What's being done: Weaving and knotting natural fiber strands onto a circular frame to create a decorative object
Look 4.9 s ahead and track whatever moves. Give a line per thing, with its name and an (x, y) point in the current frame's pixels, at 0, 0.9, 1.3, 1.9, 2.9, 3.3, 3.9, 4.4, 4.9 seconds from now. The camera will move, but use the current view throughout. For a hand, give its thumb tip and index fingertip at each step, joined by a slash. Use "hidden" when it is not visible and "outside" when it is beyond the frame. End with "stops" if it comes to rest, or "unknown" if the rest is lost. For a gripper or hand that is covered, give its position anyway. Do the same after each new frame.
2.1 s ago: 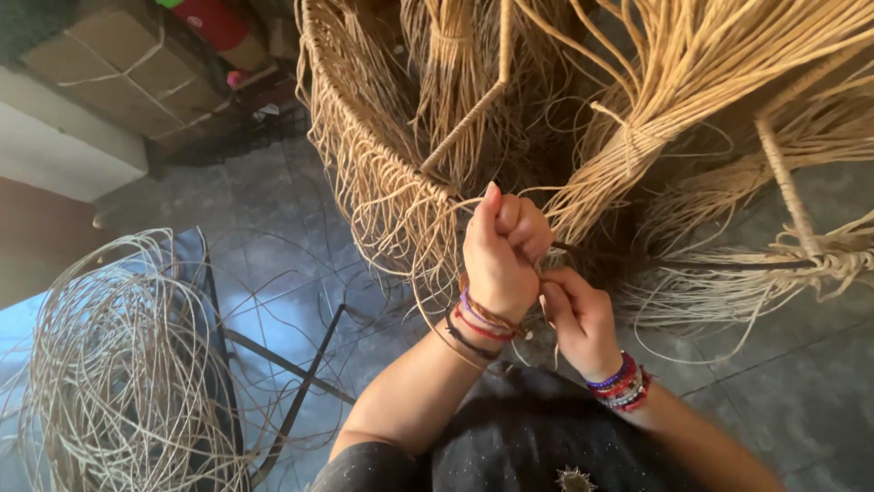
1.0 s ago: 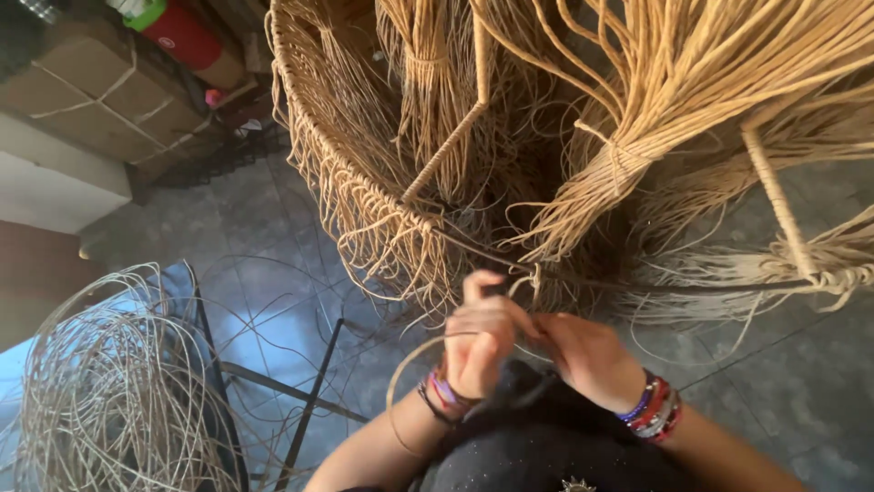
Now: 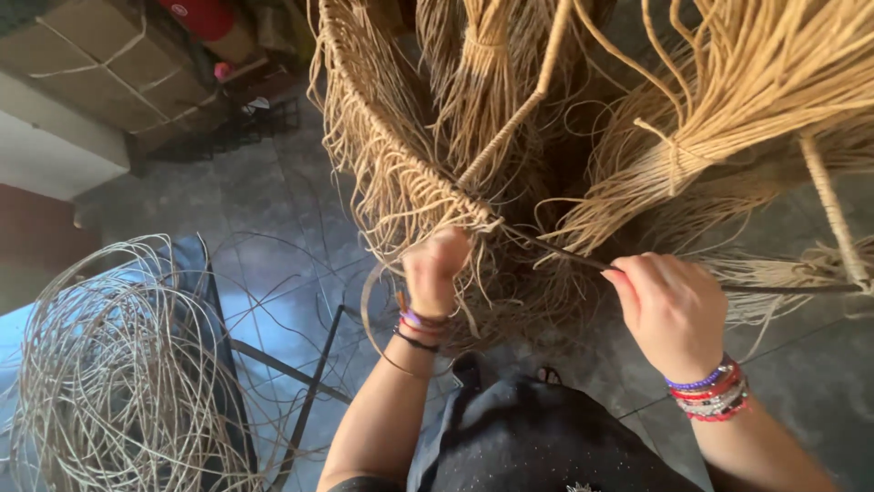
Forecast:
tan fiber strand: hidden hidden hidden hidden (180, 422) (228, 386) (131, 398) (168, 377) (185, 372)
left hand: (453, 241)/(456, 270) (377, 399)/(396, 385) outside/(217, 486) outside outside/(61, 484) (255, 407)/(266, 412) (222, 383)/(238, 396) (100, 426)/(121, 406) (111, 405)/(136, 388)
right hand: (607, 267)/(619, 269) (435, 428)/(401, 418) (270, 490)/(222, 491) (224, 434)/(193, 455) (171, 337)/(206, 346) (143, 354)/(139, 374) (150, 361)/(151, 382) (210, 331)/(215, 347) (224, 330)/(220, 346)

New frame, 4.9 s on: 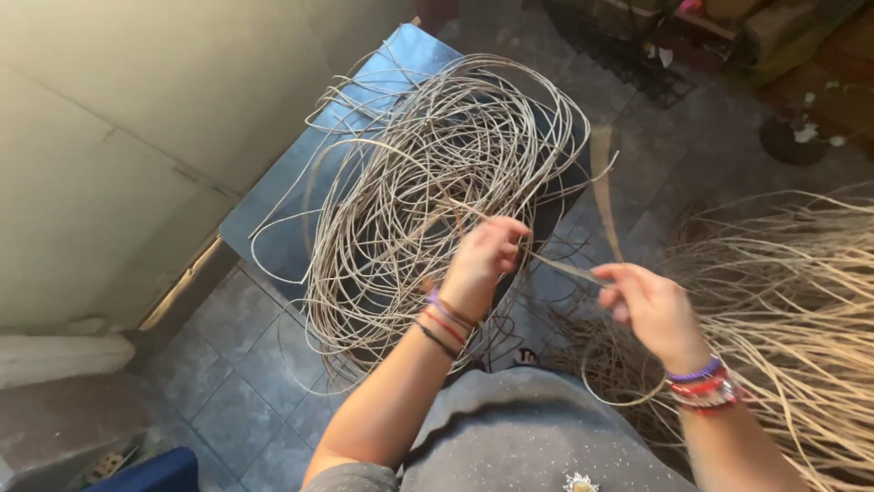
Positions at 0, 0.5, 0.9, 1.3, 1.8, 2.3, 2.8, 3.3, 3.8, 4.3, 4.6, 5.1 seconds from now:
tan fiber strand: (563, 267) (560, 247) (556, 256) (560, 249) (570, 305) (609, 394) outside outside outside outside outside outside
left hand: (506, 227)/(524, 234) (495, 208)/(509, 229) (437, 194)/(460, 200) (519, 251)/(538, 266) (512, 244)/(532, 263) (591, 318)/(606, 345) outside outside outside outside outside outside
right hand: (621, 277)/(594, 277) (652, 292)/(633, 284) (647, 297)/(626, 294) (577, 293)/(552, 287) (624, 348)/(599, 352) (644, 450)/(614, 447) outside outside outside outside outside outside

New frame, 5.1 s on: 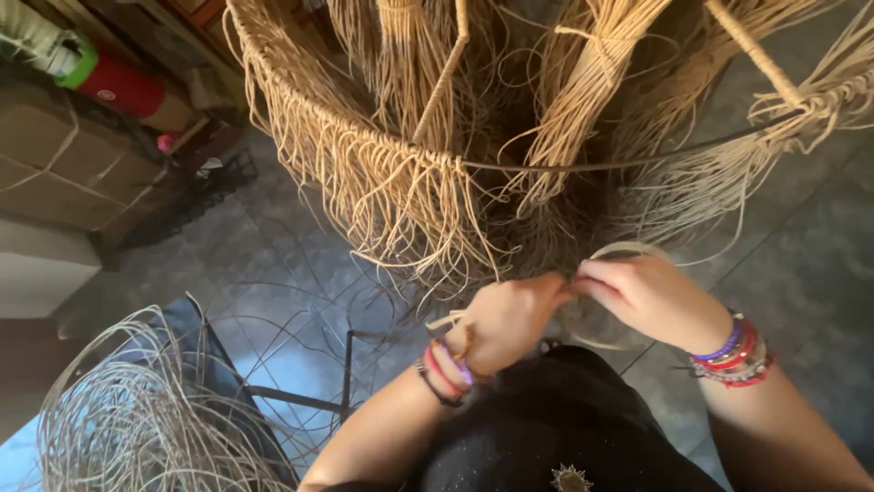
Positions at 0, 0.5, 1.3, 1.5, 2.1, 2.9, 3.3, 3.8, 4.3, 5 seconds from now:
tan fiber strand: (615, 249) (461, 316) (567, 231) (575, 234) (503, 175) (640, 190) (619, 191) (613, 186) (625, 200) (622, 209)
left hand: (573, 301)/(547, 303) (607, 289)/(584, 260) (474, 249)/(481, 243) (493, 261)/(499, 258) (575, 211)/(546, 158) (634, 175)/(625, 164) (649, 268)/(659, 247) (577, 278)/(582, 287) (613, 221)/(611, 218) (631, 270)/(638, 263)
right hand: (581, 289)/(584, 295) (592, 275)/(587, 281) (660, 234)/(654, 240) (669, 227)/(657, 216) (586, 161)/(582, 159) (642, 205)/(642, 197) (627, 231)/(617, 246) (651, 217)/(644, 212) (642, 228)/(632, 225) (639, 228)/(642, 219)

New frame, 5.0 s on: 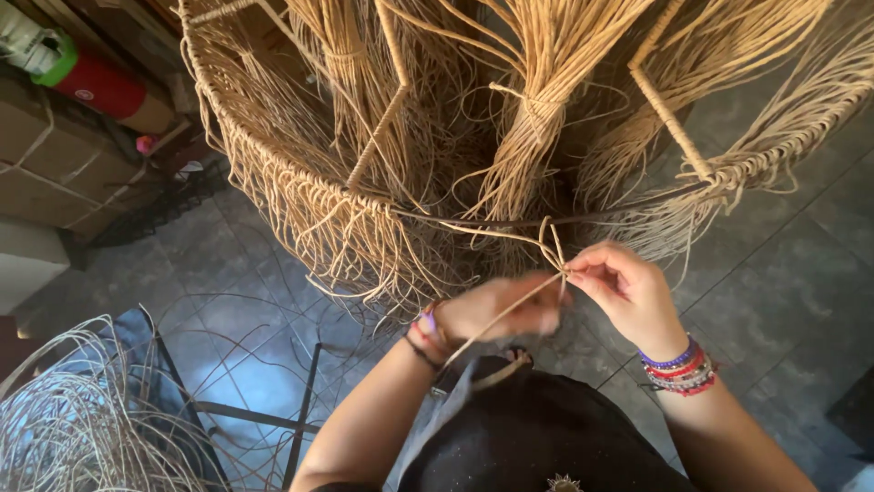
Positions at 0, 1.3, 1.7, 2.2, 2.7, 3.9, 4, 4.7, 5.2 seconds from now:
tan fiber strand: (554, 257) (536, 258) (533, 258) (505, 262) (506, 247) (495, 247) (494, 248) (453, 330) hidden
left hand: (558, 318)/(569, 310) (521, 296)/(518, 305) (550, 288)/(525, 231) (456, 241)/(489, 266) (399, 147)/(423, 196) (446, 277)/(466, 320) (449, 292)/(468, 327) (443, 268)/(458, 264) (352, 388)/(365, 371)
right hand: (569, 277)/(572, 268) (556, 266)/(556, 272) (553, 270)/(551, 278) (524, 273)/(539, 310) (525, 274)/(553, 307) (525, 282)/(531, 259) (523, 241)/(511, 214) (538, 227)/(528, 205) (411, 410)/(380, 408)

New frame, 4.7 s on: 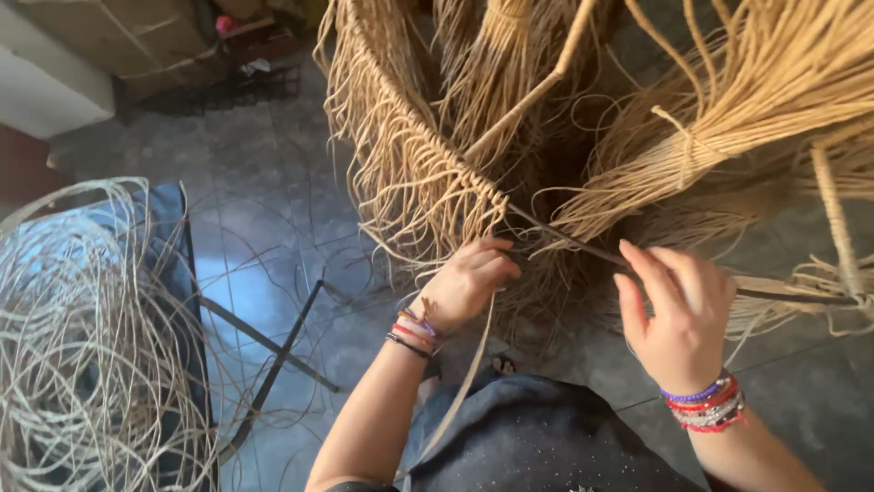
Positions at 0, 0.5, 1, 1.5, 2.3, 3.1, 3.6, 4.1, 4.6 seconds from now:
tan fiber strand: hidden hidden hidden hidden (49, 403) outside outside (24, 407) (24, 411)
tan fiber strand: hidden hidden hidden hidden (24, 388) outside outside (9, 408) hidden
left hand: (498, 270)/(516, 273) (374, 355)/(394, 345) (116, 476)/(128, 460) (121, 446)/(102, 430) outside outside outside outside outside
right hand: (624, 273)/(625, 247) (423, 399)/(394, 385) (188, 459)/(144, 452) (185, 368)/(169, 378) (74, 366)/(84, 362) (107, 301)/(137, 292) (70, 311)/(97, 320) (76, 355)/(101, 357) (71, 380)/(89, 390)

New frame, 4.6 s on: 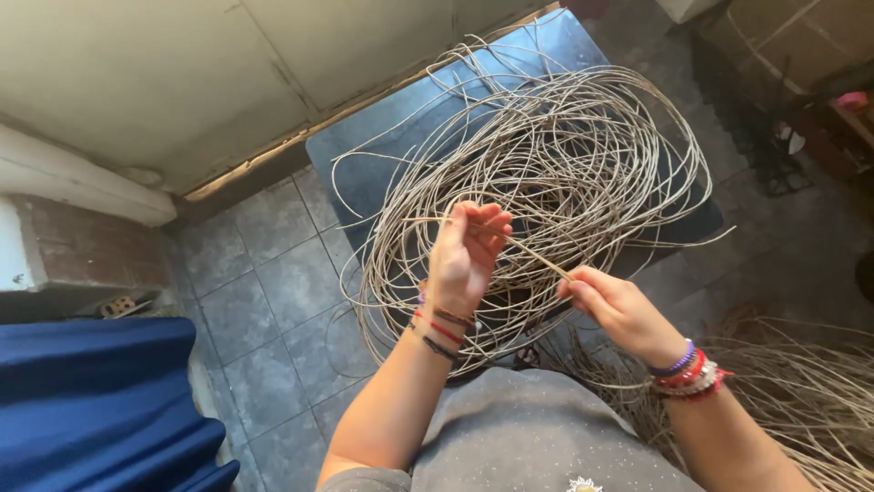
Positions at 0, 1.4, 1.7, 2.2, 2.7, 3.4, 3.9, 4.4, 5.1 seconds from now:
tan fiber strand: (538, 257) (542, 250) (548, 256) (549, 257) (606, 253) (613, 238) (617, 234) (622, 226) (624, 200)
tan fiber strand: hidden (523, 227) (533, 236) (532, 219) (531, 182) (525, 177) (401, 132) (579, 136) hidden
left hand: (454, 207)/(475, 210) (438, 208)/(455, 216) (452, 208)/(479, 218) (469, 209)/(491, 240) (461, 182)/(464, 182) (470, 160)/(472, 151) (523, 165)/(520, 140) (541, 171)/(535, 152) (563, 147)/(572, 128)
right hand: (572, 284)/(560, 295) (587, 273)/(574, 279) (596, 272)/(591, 275) (586, 274)/(589, 278) (651, 265)/(651, 266) (649, 248)/(656, 248) (654, 244)/(659, 243) (665, 236)/(665, 235) (665, 217)/(655, 225)

